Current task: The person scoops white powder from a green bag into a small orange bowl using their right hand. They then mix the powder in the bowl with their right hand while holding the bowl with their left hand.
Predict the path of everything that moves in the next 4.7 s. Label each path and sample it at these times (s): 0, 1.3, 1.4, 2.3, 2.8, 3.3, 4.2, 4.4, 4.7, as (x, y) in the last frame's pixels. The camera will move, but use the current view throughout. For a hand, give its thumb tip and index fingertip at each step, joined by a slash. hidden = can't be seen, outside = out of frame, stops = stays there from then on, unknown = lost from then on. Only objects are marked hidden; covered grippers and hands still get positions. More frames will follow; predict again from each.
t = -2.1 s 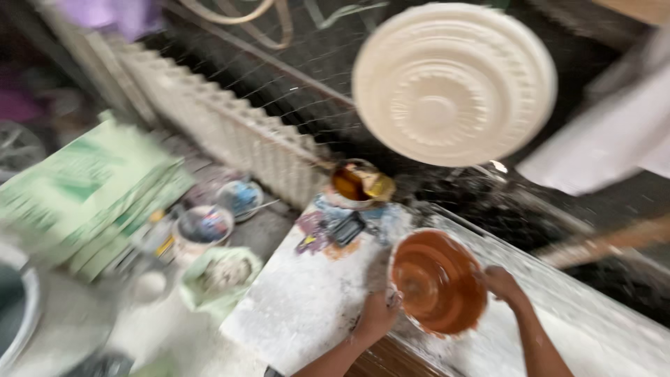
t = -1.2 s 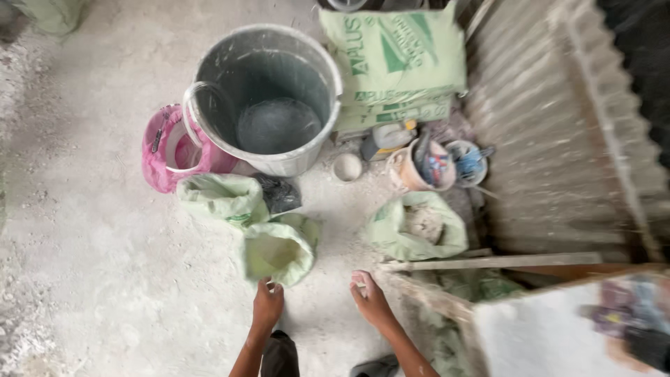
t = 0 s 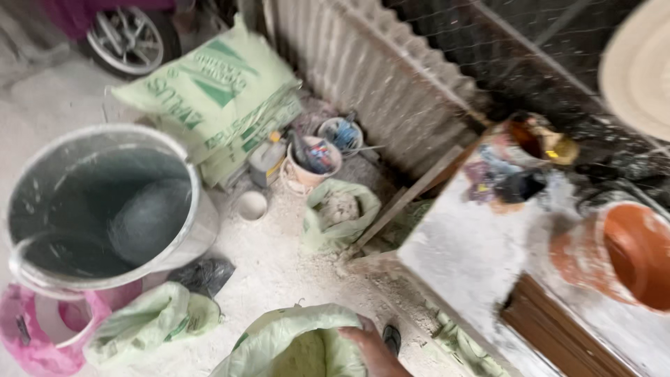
open green bag of white powder: (298, 351) (516, 245) (522, 246) (451, 233) (558, 245) (481, 239) (476, 244) (482, 253) (513, 262)
left hand: (233, 350)/(242, 346) (437, 267)/(436, 255) (436, 263)/(433, 257) (437, 245)/(415, 237) (488, 249)/(449, 248) (417, 227)/(431, 218) (458, 279)/(445, 254) (443, 314)/(434, 278) (436, 325)/(399, 302)
right hand: (343, 327)/(337, 317) (605, 179)/(572, 165) (631, 173)/(587, 165) (498, 200)/(510, 192) (585, 170)/(574, 127) (504, 135)/(485, 142) (505, 197)/(488, 192) (524, 183)/(504, 181) (567, 195)/(556, 155)

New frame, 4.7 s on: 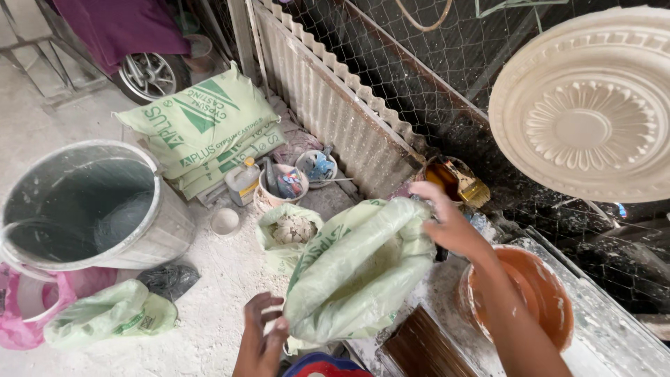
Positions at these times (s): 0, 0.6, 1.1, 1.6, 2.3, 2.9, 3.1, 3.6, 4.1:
left hand: (283, 318)/(272, 300) (289, 251)/(304, 260) (313, 238)/(300, 230) (315, 238)/(310, 230) (308, 243)/(303, 231) (318, 249)/(300, 226) (323, 278)/(291, 247) (333, 299)/(309, 272) (325, 292)/(306, 267)
right hand: (419, 222)/(410, 187) (381, 179)/(390, 183) (378, 302)/(389, 296) (373, 262)/(393, 263) (339, 257)/(340, 241) (343, 279)/(338, 286) (345, 266)/(334, 273) (337, 242)/(317, 245) (349, 246)/(327, 247)

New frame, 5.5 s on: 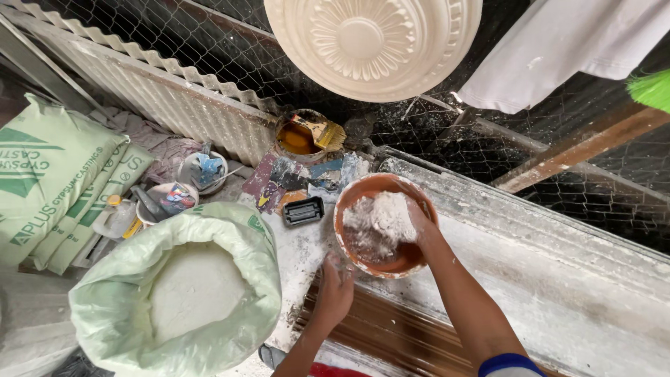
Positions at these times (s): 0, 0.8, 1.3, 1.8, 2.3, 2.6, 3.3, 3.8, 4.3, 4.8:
small orange bowl: (384, 225) (375, 228) (371, 230) (373, 226) (359, 225) stops
open green bag of white powder: (183, 291) (183, 291) (183, 291) (183, 291) (189, 292) (186, 287) (195, 281) (184, 289) (175, 294) (177, 290)
left hand: (351, 267)/(333, 251) (337, 250)/(326, 231) (334, 243)/(310, 244) (341, 260)/(325, 244) (121, 322)/(86, 318) (115, 315)/(83, 307) (123, 308)/(89, 297) (126, 318)/(78, 311) (131, 322)/(69, 308) (137, 319)/(93, 303)
right hand: (397, 197)/(380, 200) (384, 220)/(394, 224) (390, 220)/(389, 208) (375, 227)/(380, 212) (192, 273)/(201, 262) (202, 275)/(215, 262) (202, 249)/(192, 260) (187, 257)/(174, 260) (179, 275)/(167, 270) (194, 258)/(177, 262)

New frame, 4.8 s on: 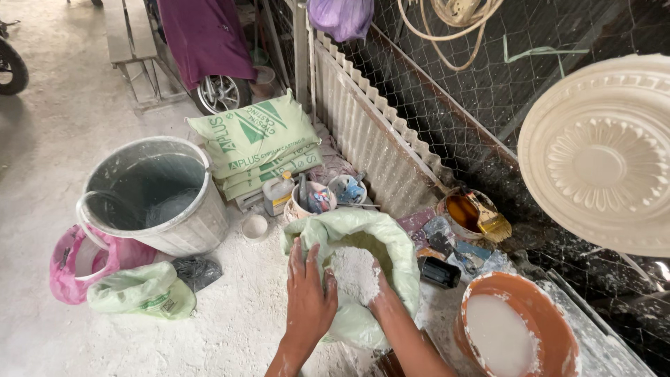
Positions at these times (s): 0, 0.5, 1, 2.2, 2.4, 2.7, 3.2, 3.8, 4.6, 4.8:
open green bag of white powder: (352, 275) (354, 280) (354, 280) (354, 280) (353, 279) (356, 280) (364, 282) (360, 283) (354, 285) (361, 278)
left hand: (330, 277)/(316, 246) (342, 276)/(322, 248) (491, 354)/(490, 324) (323, 278)/(300, 244) (313, 288)/(296, 246) (316, 285)/(300, 244) (323, 290)/(309, 247) (325, 287)/(307, 245) (331, 288)/(325, 254) (340, 284)/(330, 254)
right hand: (354, 259)/(341, 253) (387, 277)/(382, 268) (537, 325)/(521, 317) (345, 291)/(349, 275) (361, 296)/(367, 282) (355, 308)/(362, 301) (335, 270)/(339, 263) (348, 307)/(345, 312) (369, 257)/(354, 256) (409, 255)/(401, 263)

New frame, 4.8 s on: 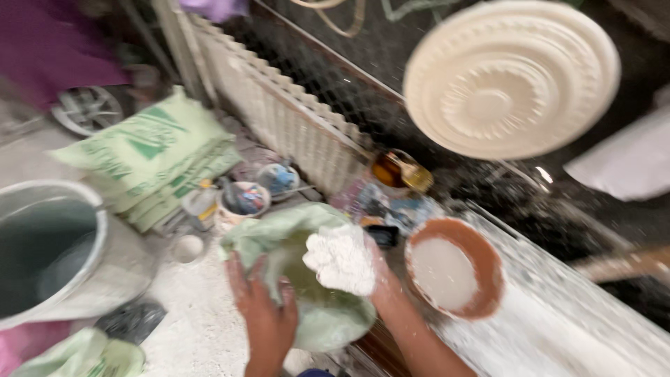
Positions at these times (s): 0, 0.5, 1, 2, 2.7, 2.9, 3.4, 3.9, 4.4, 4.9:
open green bag of white powder: (304, 274) (304, 274) (304, 274) (302, 272) (298, 269) (298, 269) (299, 272) (296, 271) (323, 265) (323, 265)
left hand: (283, 284)/(263, 258) (280, 279)/(259, 256) (300, 277)/(280, 252) (263, 289)/(249, 258) (262, 290)/(248, 254) (260, 290)/(247, 255) (264, 293)/(247, 255) (264, 290)/(247, 255) (334, 274)/(322, 248) (411, 288)/(410, 263)
right hand: (343, 232)/(337, 242) (457, 243)/(443, 247) (451, 257)/(449, 251) (319, 294)/(322, 290) (286, 276)/(287, 267) (291, 297)/(290, 298) (297, 260)/(281, 265) (298, 251)/(277, 255) (460, 229)/(433, 228) (451, 258)/(445, 259)

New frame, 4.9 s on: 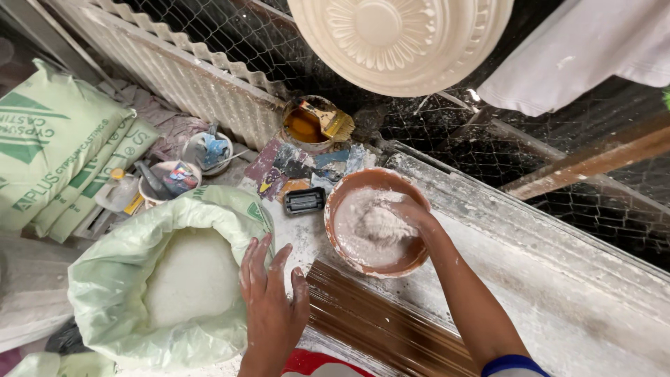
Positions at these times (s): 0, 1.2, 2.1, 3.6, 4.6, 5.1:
left hand: (296, 272)/(287, 246) (122, 315)/(102, 287) (121, 308)/(103, 280) (275, 287)/(265, 259) (284, 277)/(277, 254) (121, 313)/(79, 297)
right hand: (384, 204)/(381, 205) (249, 273)/(251, 258) (225, 282)/(227, 279) (347, 214)/(349, 210) (373, 195)/(370, 191) (193, 264)/(207, 246)

